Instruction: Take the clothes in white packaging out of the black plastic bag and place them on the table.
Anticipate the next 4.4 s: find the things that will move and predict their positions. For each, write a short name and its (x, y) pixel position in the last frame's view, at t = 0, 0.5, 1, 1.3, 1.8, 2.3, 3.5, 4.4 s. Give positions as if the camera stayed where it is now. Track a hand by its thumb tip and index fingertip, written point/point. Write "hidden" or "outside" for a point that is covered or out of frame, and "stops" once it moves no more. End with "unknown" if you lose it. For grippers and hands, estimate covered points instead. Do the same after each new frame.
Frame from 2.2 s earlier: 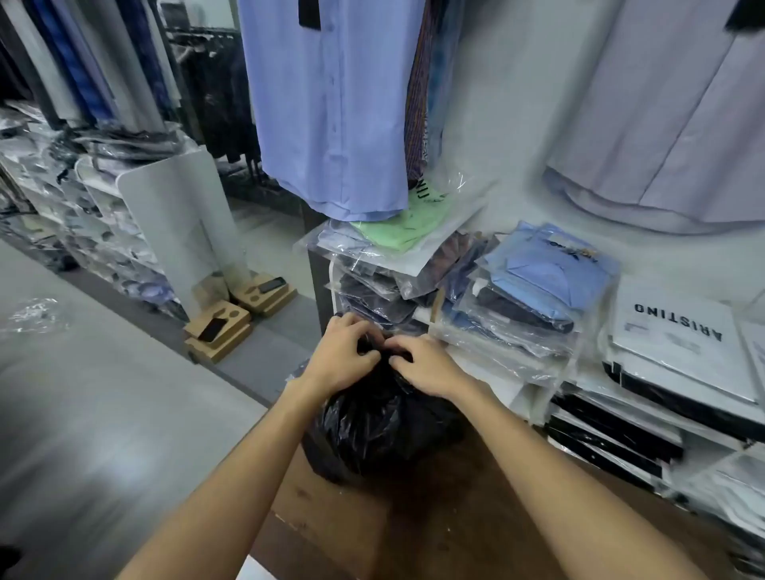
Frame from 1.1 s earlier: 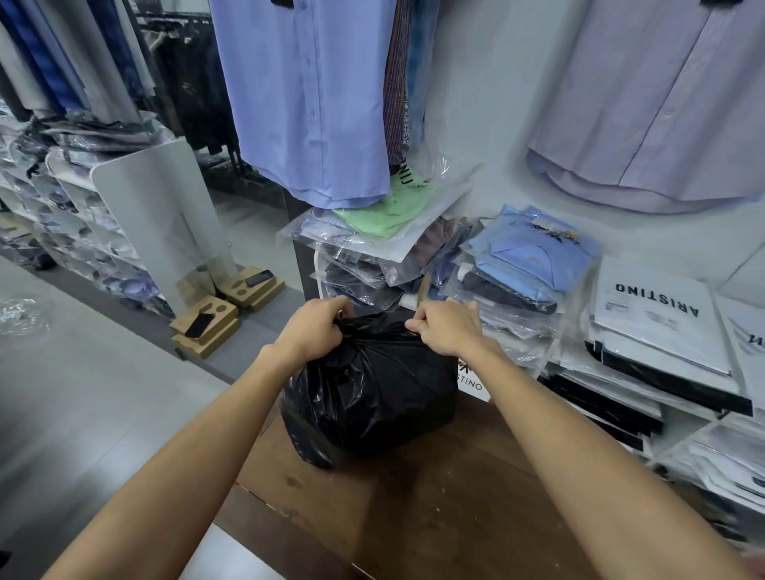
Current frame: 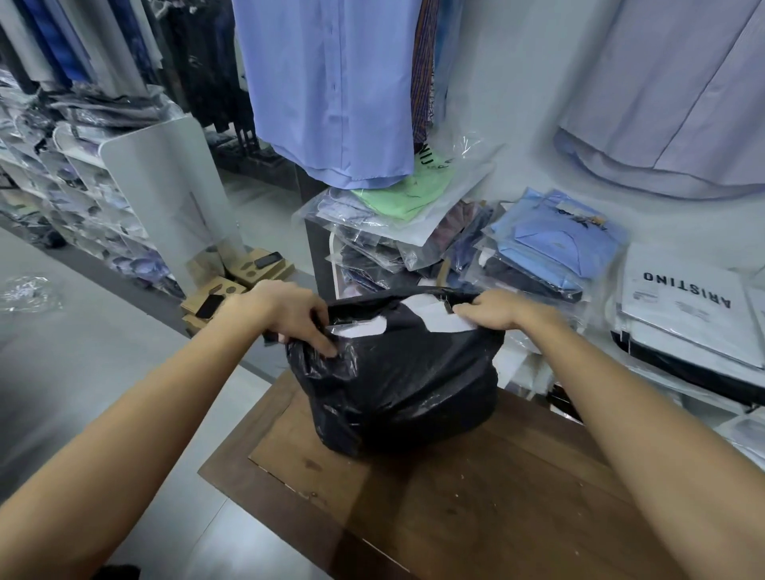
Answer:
white Aristino pack with black header: (400, 323) (400, 323) (415, 337) (412, 339) (408, 343) (422, 280) (609, 165) outside
left hand: (340, 354)/(325, 329) (386, 331)/(377, 325) (403, 326)/(413, 319) (414, 315)/(415, 312) (419, 332)/(403, 325) (397, 289)/(380, 291) (448, 205)/(444, 201) (601, 502)/(585, 480)
right hand: (453, 307)/(474, 327) (445, 338)/(456, 314) (452, 335)/(471, 313) (442, 323)/(447, 300) (435, 357)/(430, 316) (413, 254)/(421, 247) (542, 212)/(554, 157) (702, 557)/(736, 519)

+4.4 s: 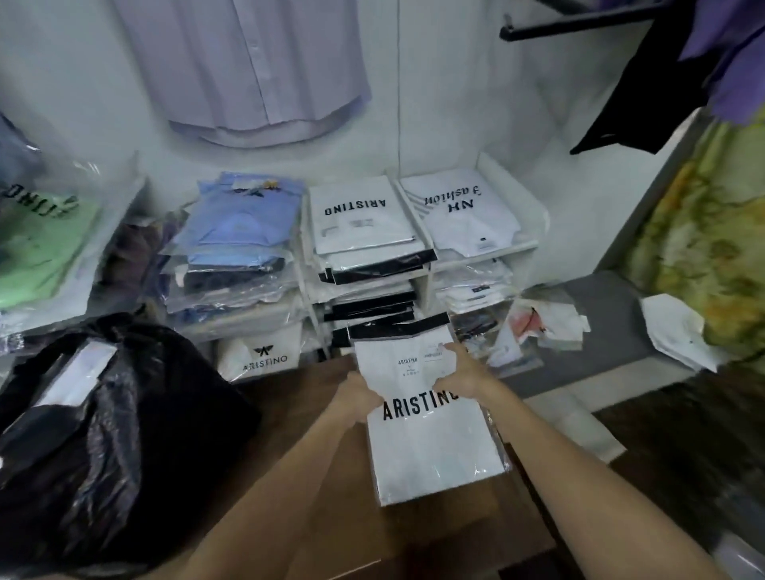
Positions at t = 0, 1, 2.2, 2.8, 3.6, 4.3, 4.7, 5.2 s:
black plastic bag: (108, 448) (117, 461) (92, 469) stops
white Aristino pack with black header: (428, 413) (245, 520) stops
white Aristino pack with black header: hidden hidden (0, 411) outside outside outside (125, 281) (382, 403)
left hand: (378, 405)/(370, 394) (120, 330)/(112, 322) (2, 441)/outside outside outside outside (137, 279)/(72, 229) (363, 404)/(344, 358)
right hand: (435, 392)/(445, 348) (105, 326)/(92, 306) (32, 363)/(31, 362) outside outside (67, 154)/(4, 138) (167, 283)/(190, 215) (382, 392)/(404, 344)

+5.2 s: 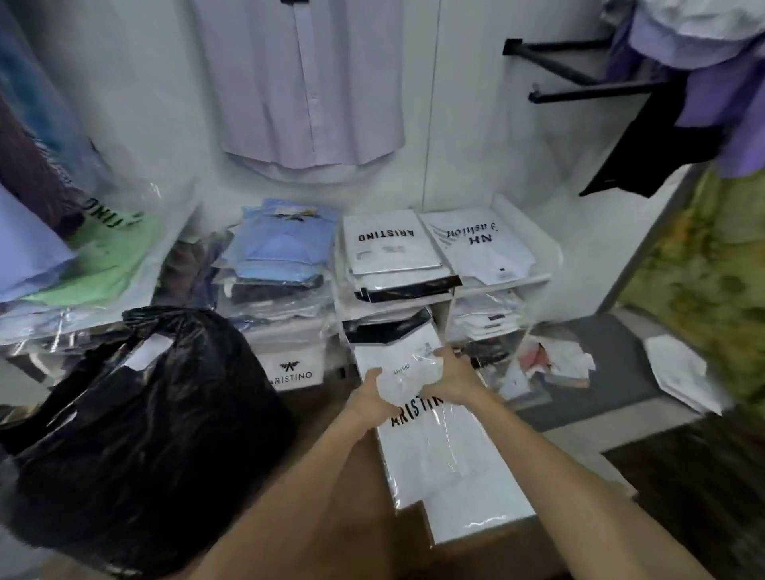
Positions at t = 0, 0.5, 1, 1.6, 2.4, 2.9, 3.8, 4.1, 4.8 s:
white Aristino pack with black header: (421, 409) (491, 422) (273, 446) stops
white shirt in clear Aristino winged-logo bag: hidden hidden hidden hidden (144, 377) (95, 379) outside outside (36, 272)
left hand: (398, 413)/(378, 370) (430, 449)/(422, 412) (377, 399)/(370, 377) (49, 393)/(69, 374) (110, 406)/(88, 419) (12, 368)/(7, 387) outside outside outside
right hand: (418, 401)/(435, 359) (484, 434)/(492, 404) (371, 381)/(371, 365) (118, 340)/(99, 336) (191, 367)/(194, 366) (149, 344)/(180, 345) (22, 134)/(27, 141) (28, 196)/(34, 191) (170, 233)/(137, 252)

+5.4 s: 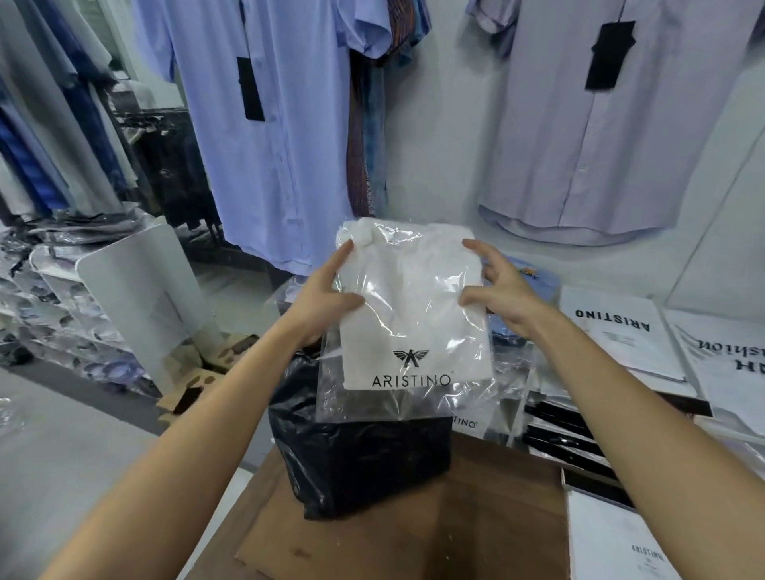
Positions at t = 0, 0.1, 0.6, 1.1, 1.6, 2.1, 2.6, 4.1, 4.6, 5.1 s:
white shirt in clear Aristino winged-logo bag: (412, 317) (421, 322) (508, 341) (606, 494) outside (610, 541) stops
white Aristino pack with black header: hidden hidden hidden hidden hidden hidden (360, 344) (349, 282) (391, 296) (435, 280)
left hand: (361, 300)/(352, 242) (367, 314)/(373, 252) (446, 292)/(442, 266) (548, 427)/(512, 365) (606, 551)/(607, 517) (557, 437)/(553, 417) (324, 352)/(345, 349) (280, 222)/(288, 230) (283, 262)/(332, 283) (391, 301)/(395, 275)
right hand: (455, 302)/(458, 245) (462, 301)/(472, 257) (547, 311)/(553, 289) (636, 459)/(640, 419) outside/(726, 559) (591, 438)/(591, 416) (374, 340)/(373, 346) (390, 305)/(388, 295) (434, 267)/(451, 257) (482, 278)/(493, 239)

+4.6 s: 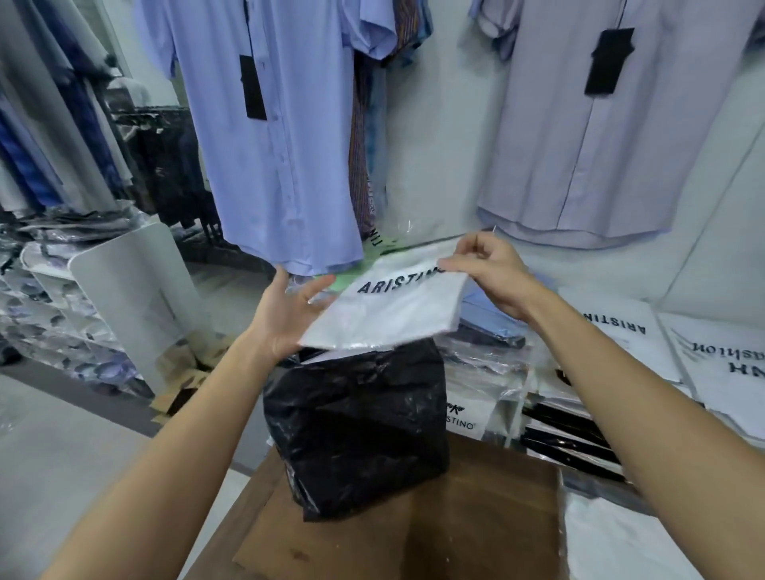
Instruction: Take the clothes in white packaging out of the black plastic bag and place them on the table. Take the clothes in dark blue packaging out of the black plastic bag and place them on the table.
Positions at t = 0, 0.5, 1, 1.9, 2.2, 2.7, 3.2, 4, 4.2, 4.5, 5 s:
white Aristino pack with black header: (392, 297) (447, 279) (544, 371) outside (613, 537) stops
white NH Fashion packaged shirt: hidden hidden (363, 345) (363, 345) (363, 345) (363, 345) (359, 358) (351, 277) (357, 267) (365, 268) (418, 318)
left hand: (287, 261)/(335, 283) (395, 301)/(399, 276) (477, 354)/(484, 343) outside/(591, 559) (577, 486)/(551, 463) (330, 335)/(335, 324) (337, 380)/(322, 365) (297, 265)/(296, 261) (330, 291)/(321, 272) (355, 259)/(342, 232) (400, 284)/(389, 252)
right hand: (438, 267)/(456, 257) (486, 279)/(497, 241) (558, 343)/(573, 312) outside (610, 487)/(609, 464) (387, 331)/(376, 330) (385, 373)/(397, 333) (399, 266)/(398, 258) (408, 248)/(407, 241) (425, 259)/(482, 208) (427, 284)/(449, 282)

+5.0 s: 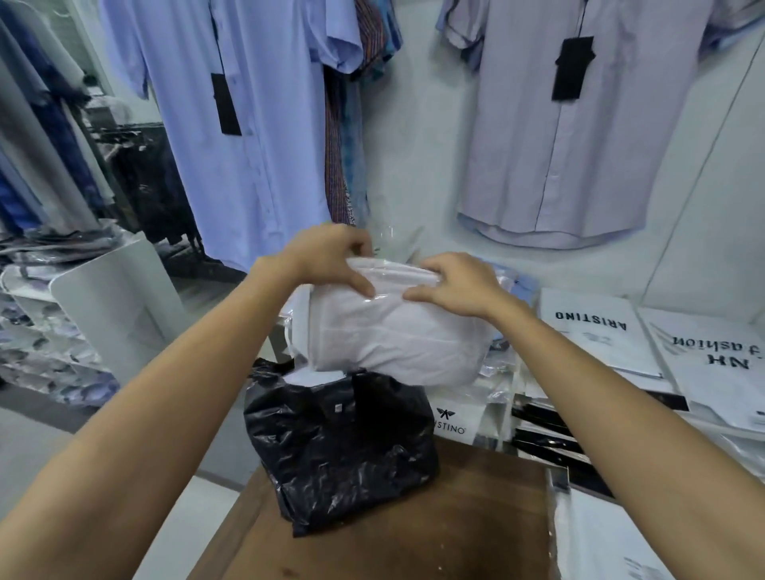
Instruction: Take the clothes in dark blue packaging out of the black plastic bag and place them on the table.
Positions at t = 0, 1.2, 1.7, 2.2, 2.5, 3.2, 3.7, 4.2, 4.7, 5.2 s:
white NH Fashion packaged shirt: (394, 325) (435, 299) (455, 321) (495, 471) (503, 555) (482, 524) stops
white shirt in clear packaging: hidden hidden hidden (319, 378) (319, 378) (319, 378) (319, 378) (324, 369) (326, 340) (293, 269)
left hand: (376, 292)/(364, 261) (454, 263)/(445, 273) (419, 278)/(397, 269) (465, 409)/(423, 389) (476, 484)/(435, 459) (467, 454)/(450, 462) (318, 342)/(325, 344) (311, 390)/(287, 386) (297, 359)/(288, 353) (267, 219)/(237, 221)
right hand: (403, 292)/(425, 288) (433, 232)/(454, 214) (485, 265)/(486, 260) (524, 403)/(554, 405) (535, 483)/(579, 472) (495, 439)/(497, 431) (345, 316)/(347, 300) (349, 379)/(351, 354) (339, 347)/(340, 333) (354, 280)/(357, 278)

